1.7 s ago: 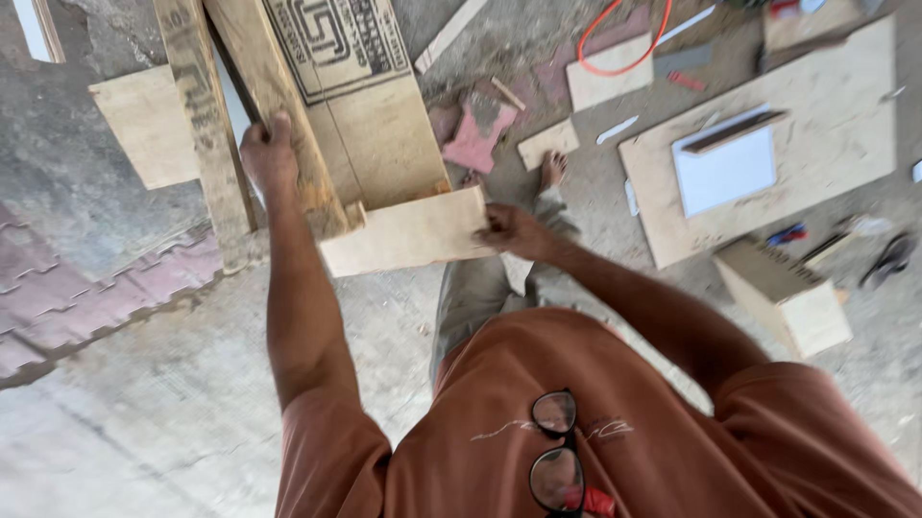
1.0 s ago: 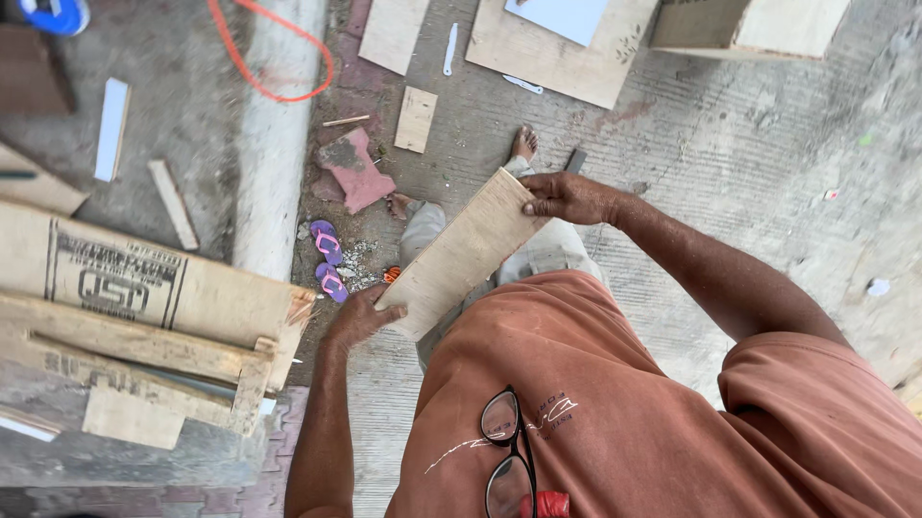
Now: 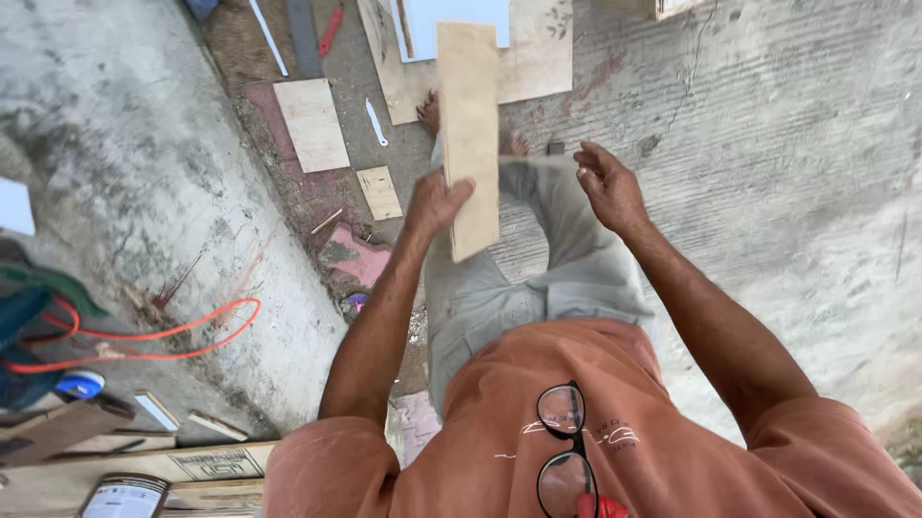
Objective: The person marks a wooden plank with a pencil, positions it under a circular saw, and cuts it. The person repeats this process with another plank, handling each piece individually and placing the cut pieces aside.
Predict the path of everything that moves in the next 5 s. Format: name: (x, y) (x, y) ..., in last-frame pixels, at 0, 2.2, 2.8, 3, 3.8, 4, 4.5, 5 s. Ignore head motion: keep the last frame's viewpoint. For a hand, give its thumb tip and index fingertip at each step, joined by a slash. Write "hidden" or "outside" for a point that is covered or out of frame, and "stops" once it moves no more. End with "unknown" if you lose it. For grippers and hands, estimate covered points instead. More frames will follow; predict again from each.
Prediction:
short plywood plank: (470, 137) (496, 60) (493, 26) (496, 31) (499, 34) outside stops
left hand: (471, 183)/(468, 171) (489, 28)/(477, 41) (488, 23)/(474, 25) (487, 23)/(474, 26) (495, 26)/(464, 15) (494, 44)/(459, 36) (563, 234)/(551, 218) (481, 192)/(472, 173)
right hand: (579, 173)/(585, 141) (539, 123)/(537, 107) (537, 123)/(534, 108) (537, 123)/(534, 109) (536, 121)/(532, 106) (534, 124)/(532, 108) (597, 155)/(597, 136) (633, 220)/(644, 202)

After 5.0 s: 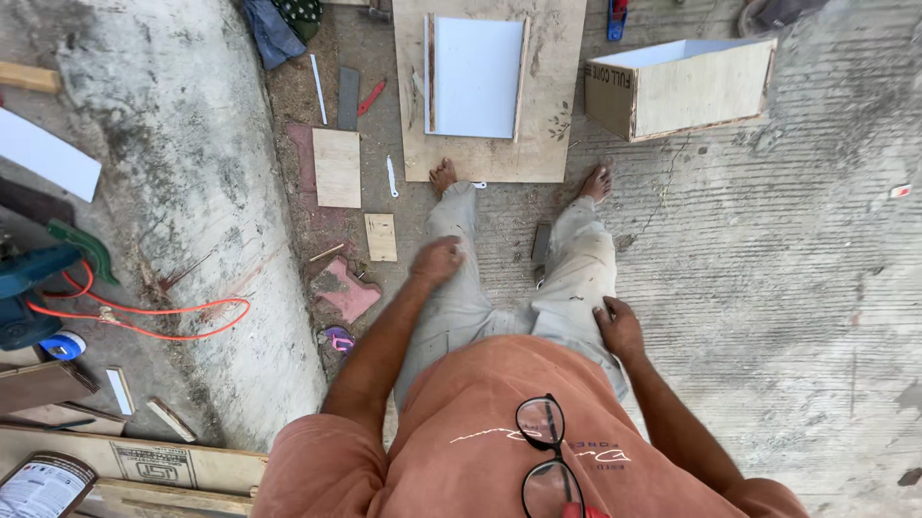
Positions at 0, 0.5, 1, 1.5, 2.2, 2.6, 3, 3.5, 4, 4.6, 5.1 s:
left hand: (468, 251)/(463, 235) (384, 276)/(374, 259) (401, 362)/(390, 346) (399, 397)/(389, 380) (409, 440)/(409, 433) (421, 447)/(414, 434) (397, 445)/(391, 434) (324, 449)/(320, 440) (359, 452)/(358, 443) (392, 440)/(397, 432) (387, 425)/(392, 418)
right hand: (594, 300)/(606, 288) (593, 266)/(605, 244) (578, 325)/(590, 298) (554, 345)/(565, 318) (537, 367)/(540, 341) (534, 371)/(533, 357) (483, 349)/(482, 328) (375, 355)/(370, 329) (326, 354)/(318, 332) unknown

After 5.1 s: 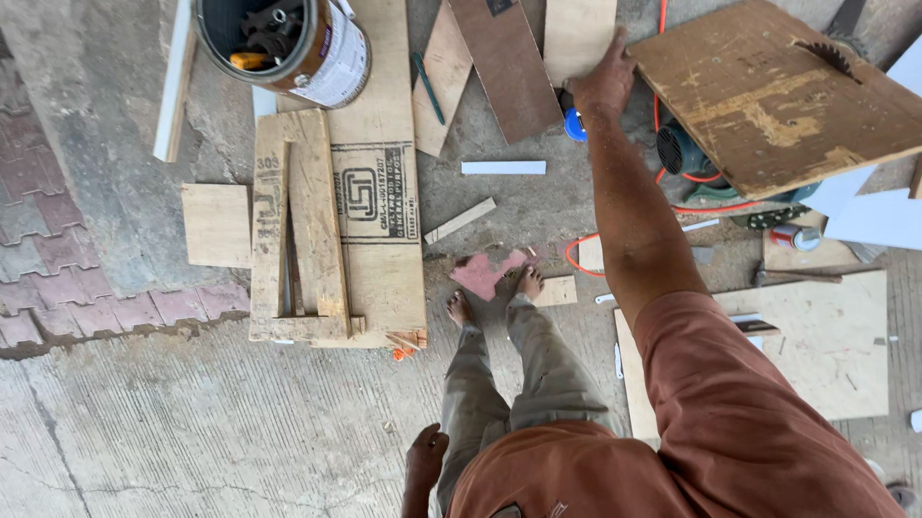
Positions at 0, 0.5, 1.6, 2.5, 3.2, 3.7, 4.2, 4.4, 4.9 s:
long plywood plank: (579, 36) (595, 41) (468, 281) (432, 357) (484, 384) (525, 328) (528, 324) (518, 317) (441, 256)
slotted wooden cutting guide: (300, 227) (300, 227) (300, 227) (300, 227) (300, 227) (300, 227) (310, 237) (286, 242) (222, 213)
left hand: (446, 430)/(437, 420) (451, 415)/(441, 402) (424, 285)/(429, 267) (399, 359)/(405, 357) (445, 382)/(450, 384) (376, 302)/(358, 279) (378, 280)/(332, 251) (349, 298)/(308, 264) (285, 246)/(237, 214)
right hand: (560, 77)/(636, 1) (601, 26)/(608, 2) (655, 319)/(634, 293) (497, 423)/(475, 408) (541, 442)/(525, 432) (576, 379)/(565, 366) (576, 379)/(571, 367) (568, 365)/(560, 352) (488, 270)/(480, 270)

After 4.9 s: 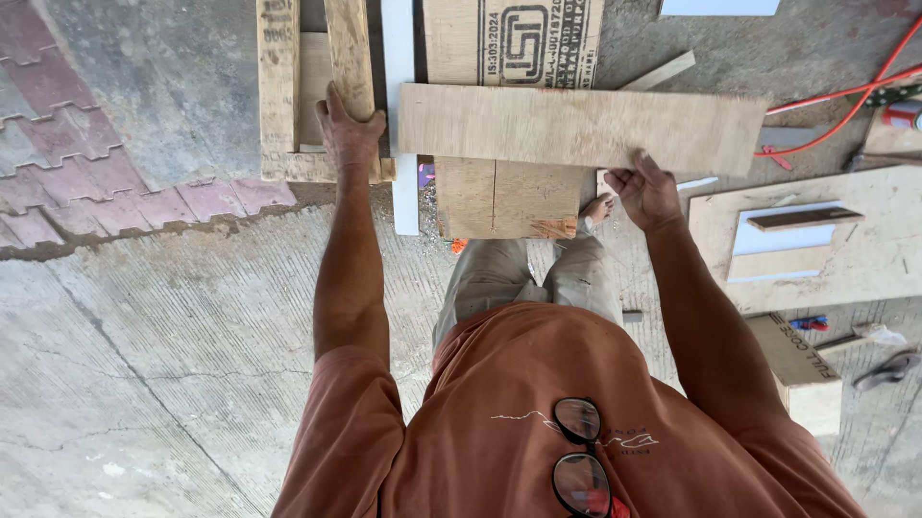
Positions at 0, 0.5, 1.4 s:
long plywood plank: (581, 128) (569, 129) (551, 133)
slotted wooden cutting guide: (320, 69) (318, 70) (311, 13)
left hand: (382, 117)/(321, 75) (385, 118)/(325, 75) (450, 185)/(438, 172)
right hand: (640, 145)/(623, 146) (618, 142)/(606, 152) unknown

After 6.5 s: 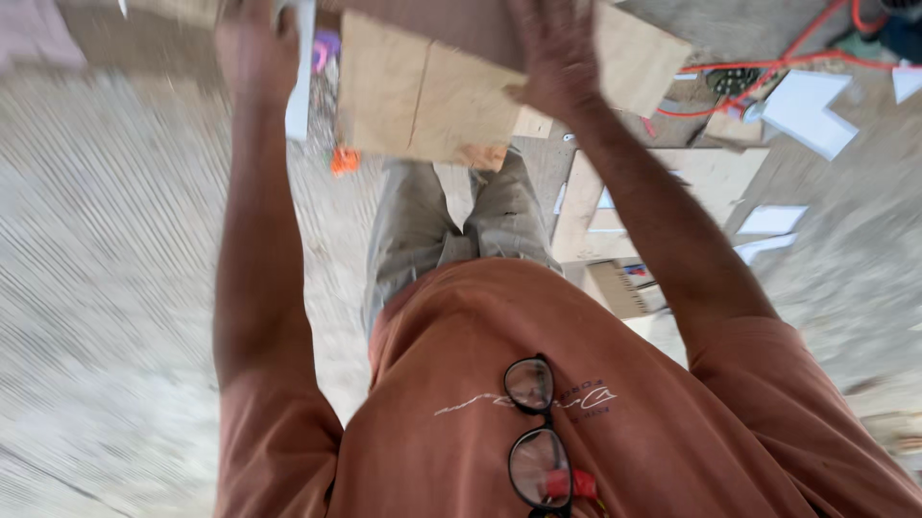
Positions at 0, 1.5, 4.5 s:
dark brown laminated board: (439, 22) outside hidden
left hand: (273, 11)/outside (507, 61)/(502, 53) outside
right hand: (507, 92)/outside (363, 80)/(355, 19) unknown

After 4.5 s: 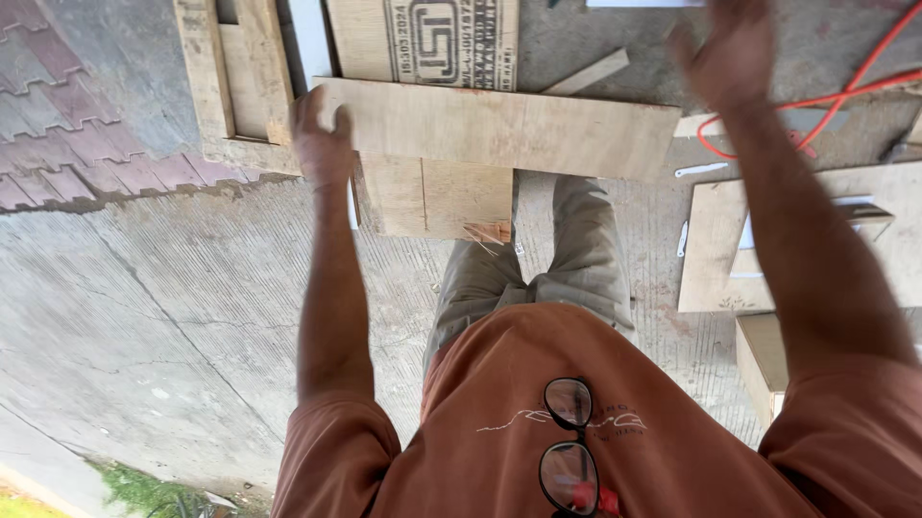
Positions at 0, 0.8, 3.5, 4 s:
long plywood plank: (497, 127) (527, 181) hidden (557, 186)
slotted wooden cutting guide: (242, 69) (269, 164) (446, 279) (439, 261)
left hand: (347, 107)/(324, 84) (344, 198)/(315, 178) (461, 267)/(466, 200) (468, 263)/(470, 194)

